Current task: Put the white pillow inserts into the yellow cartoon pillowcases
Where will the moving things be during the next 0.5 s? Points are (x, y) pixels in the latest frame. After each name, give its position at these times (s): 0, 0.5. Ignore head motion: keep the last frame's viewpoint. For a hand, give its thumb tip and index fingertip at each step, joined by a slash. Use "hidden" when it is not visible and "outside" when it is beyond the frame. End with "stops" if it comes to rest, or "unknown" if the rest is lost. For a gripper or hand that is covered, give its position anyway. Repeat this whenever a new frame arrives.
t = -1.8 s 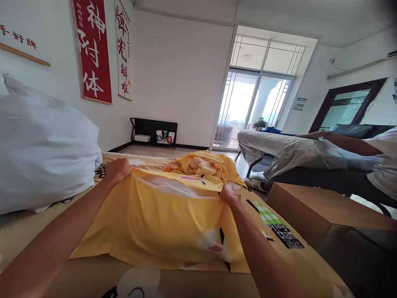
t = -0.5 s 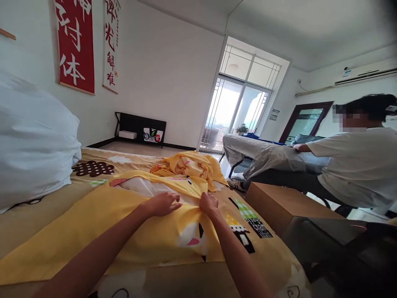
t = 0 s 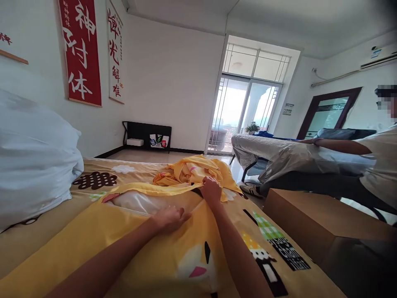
yellow cartoon pillowcase with white insert: (136, 240) (158, 226)
left hand: (188, 215)/(182, 221) (205, 198)/(207, 196)
right hand: (207, 187)/(204, 185) (218, 191)/(213, 185)

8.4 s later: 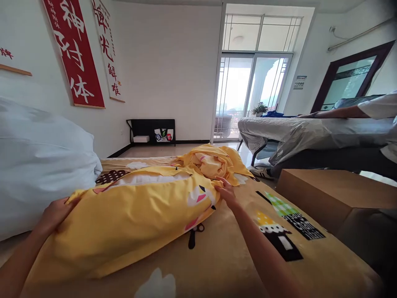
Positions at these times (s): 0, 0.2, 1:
yellow cartoon pillowcase with white insert: (140, 217) (147, 222) (154, 221)
left hand: (81, 196)/(76, 201) (106, 196)/(105, 191) (152, 198)/(147, 200)
right hand: (214, 189)/(214, 182) (213, 205)/(216, 203) (226, 204)/(225, 197)

